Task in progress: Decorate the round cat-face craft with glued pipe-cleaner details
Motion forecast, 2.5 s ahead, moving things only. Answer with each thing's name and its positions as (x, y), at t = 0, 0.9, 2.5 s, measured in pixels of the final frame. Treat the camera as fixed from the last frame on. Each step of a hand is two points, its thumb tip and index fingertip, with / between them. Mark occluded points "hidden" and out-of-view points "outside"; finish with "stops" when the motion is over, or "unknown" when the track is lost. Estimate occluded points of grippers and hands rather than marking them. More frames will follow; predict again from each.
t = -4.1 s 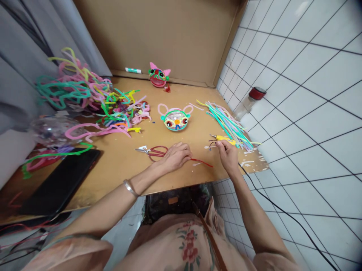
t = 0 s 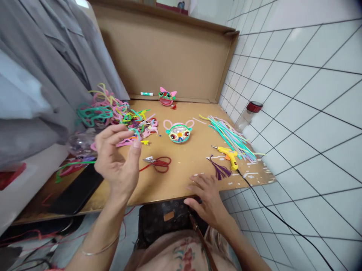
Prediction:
left hand: (163, 152)/(169, 146) (188, 151)/(192, 149) unknown
right hand: (188, 196)/(189, 193) (201, 177)/(198, 180) (187, 150)/(185, 152)

